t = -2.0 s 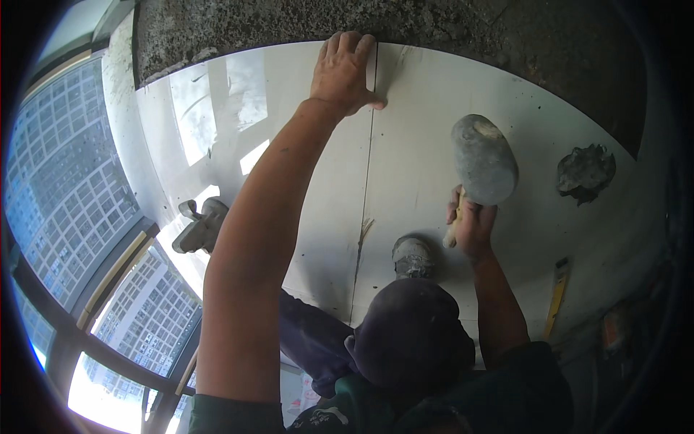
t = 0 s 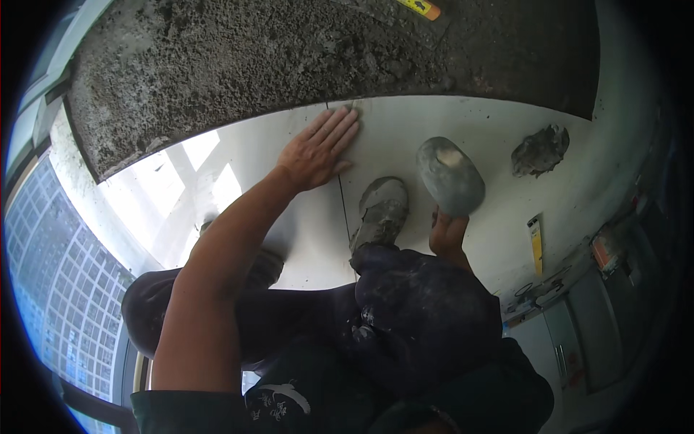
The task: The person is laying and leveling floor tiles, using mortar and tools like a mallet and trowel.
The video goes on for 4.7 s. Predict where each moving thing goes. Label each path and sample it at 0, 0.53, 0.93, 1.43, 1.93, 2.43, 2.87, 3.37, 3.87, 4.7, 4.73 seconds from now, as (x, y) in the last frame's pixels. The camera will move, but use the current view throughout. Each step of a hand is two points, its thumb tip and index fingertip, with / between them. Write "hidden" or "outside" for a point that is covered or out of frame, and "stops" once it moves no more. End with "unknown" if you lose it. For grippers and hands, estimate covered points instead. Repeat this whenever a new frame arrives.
rubber mallet with wooden handle: (450, 182) (448, 170) (334, 153) (247, 180) (151, 217) (139, 204) (147, 206) (137, 211) (136, 202) (136, 212) (137, 206)
left hand: (350, 163)/(354, 121) (335, 174)/(346, 126) (130, 195)/(125, 212) (137, 200)/(128, 217) (140, 198)/(129, 213) (141, 197)/(130, 211) unknown
right hand: (438, 203)/(434, 201) (447, 199)/(446, 203) (373, 183)/(366, 168) (268, 192)/(263, 175) (159, 221)/(158, 206) (148, 212)/(149, 200) (151, 206)/(151, 195) (138, 215)/(143, 202) stops

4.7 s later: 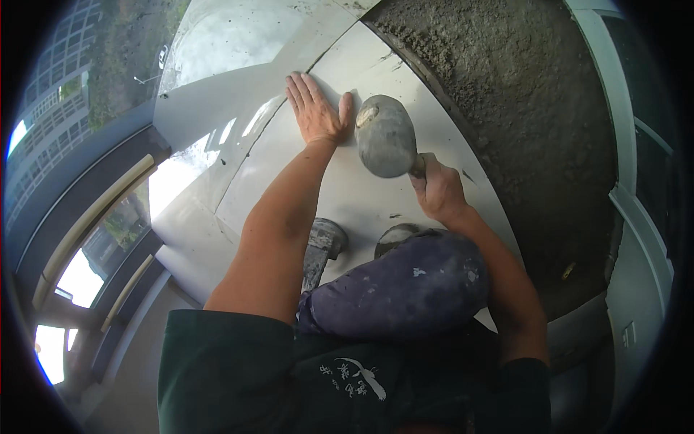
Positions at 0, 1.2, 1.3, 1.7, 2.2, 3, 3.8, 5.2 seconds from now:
rubber mallet with wooden handle: (391, 141) (403, 138) (395, 132) (383, 137) (365, 178) (421, 226) (450, 259) (486, 319)
dirty gray rag: (519, 325) (519, 325) (519, 325) (519, 325) (519, 325) (519, 325) (519, 325) (211, 188)
left hand: (348, 97)/(300, 76) (349, 91)/(303, 72) (328, 94)/(286, 83) (297, 139)/(268, 132) (277, 139)/(248, 131) (338, 127)/(314, 102) (484, 223)/(505, 212) (200, 182)/(197, 179)
right hand: (405, 173)/(417, 170) (417, 172)/(430, 169) (410, 171)/(423, 169) (402, 194)/(408, 184) (405, 233)/(414, 226) (451, 273)/(457, 268) (473, 301)/(478, 297) (566, 267)/(566, 255)

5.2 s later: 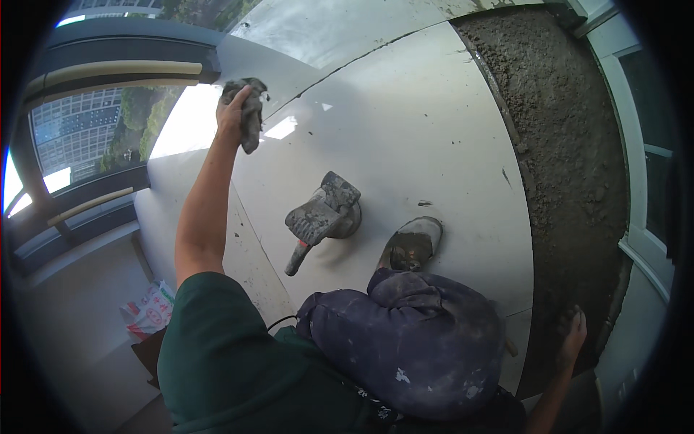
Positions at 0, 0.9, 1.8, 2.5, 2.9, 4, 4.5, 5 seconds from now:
dirty gray rag: (248, 111) (446, 32) (556, 126) (460, 82) (304, 97) (463, 61) (287, 36) outside
left hand: (249, 87)/(244, 88) (462, 26)/(439, 5) (566, 143)/(579, 114) (443, 33)/(473, 54) (273, 76)/(285, 76) (467, 50)/(460, 37) (291, 15)/(277, 21) outside
right hand: (577, 313)/(576, 305) (553, 345)/(555, 338) (567, 348)/(570, 339) (559, 299)/(566, 287) (511, 203)/(515, 186) (455, 196)/(457, 175) (446, 196)/(449, 176) (450, 199)/(454, 181)

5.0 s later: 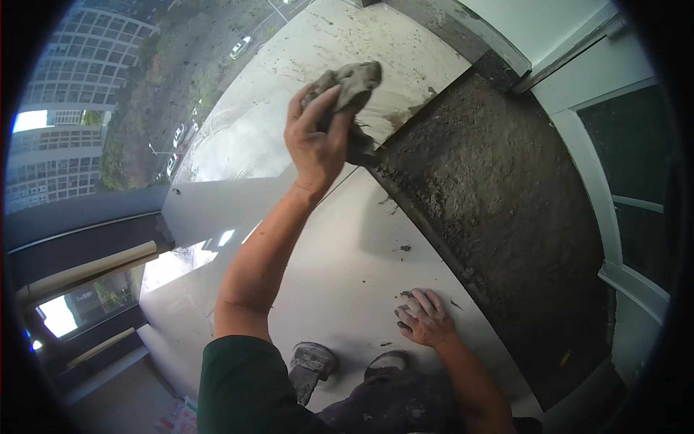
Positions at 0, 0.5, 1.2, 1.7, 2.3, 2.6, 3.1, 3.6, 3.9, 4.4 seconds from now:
dirty gray rag: (347, 103) (403, 51) (375, 92) (305, 87) (298, 283) (312, 317) stops
steel trowel with yellow handle: (565, 357) (565, 357) (565, 357) (565, 357) (565, 357) (565, 357) (569, 322) (446, 233) (408, 207) (454, 237)
left hand: (345, 107)/(336, 88) (424, 51)/(415, 38) (383, 91)/(380, 83) (291, 80)/(314, 76) (323, 310)/(329, 279) (345, 281)/(330, 237) (362, 245)/(329, 224) (374, 261)/(339, 238) unknown
right hand: (402, 325)/(400, 311) (390, 328)/(389, 313) (388, 327)/(386, 311) (388, 326)/(386, 309) (378, 316)/(379, 296) (551, 312)/(570, 308) (568, 323)/(577, 319) (438, 197)/(445, 197) (398, 168)/(415, 175) (449, 214)/(454, 216)

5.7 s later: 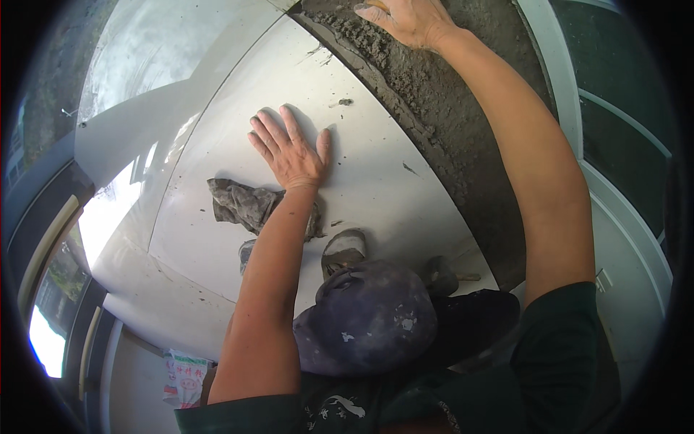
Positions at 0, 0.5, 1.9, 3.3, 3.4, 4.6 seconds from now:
steel trowel with yellow handle: (375, 5) (403, 39) (462, 67) (478, 213) (475, 215) (513, 261)
right hand: (366, 12)/(388, 15) (389, 43)/(399, 38) (438, 84)/(454, 85) (459, 220)/(472, 216) (456, 222)/(469, 217) (498, 262)/(504, 261)

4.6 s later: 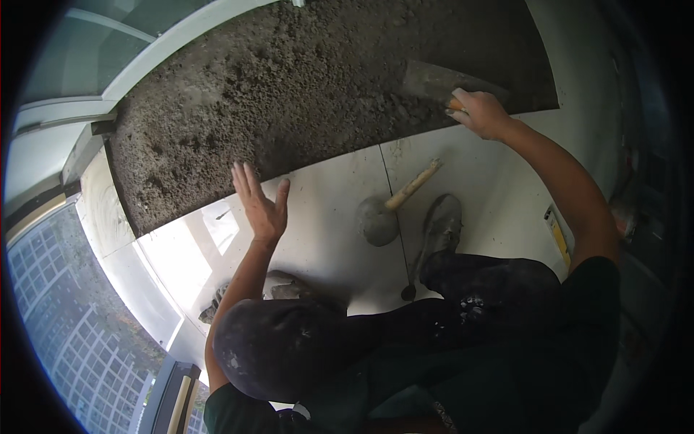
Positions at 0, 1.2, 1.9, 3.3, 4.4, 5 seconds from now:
steel trowel with yellow handle: (450, 88) (457, 104) (476, 101) (512, 83) (462, 57) (454, 60)
left hand: (278, 185)/(238, 168) (282, 244)/(228, 219) (274, 245)/(225, 219) (277, 249)/(223, 223) (285, 244)/(230, 219) (288, 242)/(232, 215)
right hand: (450, 110)/(456, 99) (453, 138)/(464, 131) (470, 129)/(480, 120) (507, 95)/(514, 96) (484, 76)/(480, 79) (467, 67)/(463, 71)

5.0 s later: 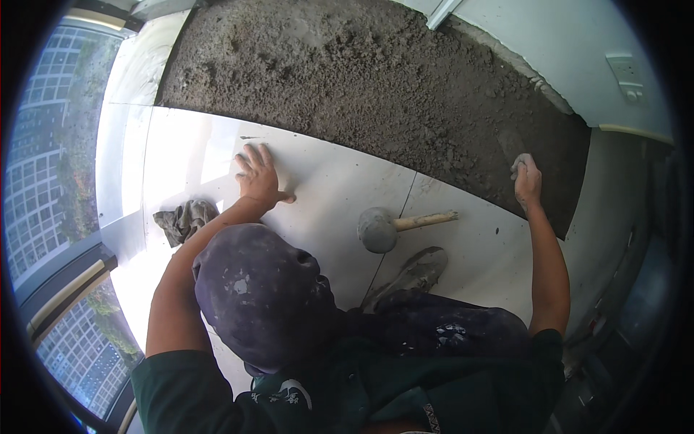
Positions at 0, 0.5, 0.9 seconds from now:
steel trowel with yellow handle: (514, 152) (528, 163) (528, 163)
right hand: (520, 164)/(515, 165) (493, 157)/(504, 152) (480, 168)/(490, 160)

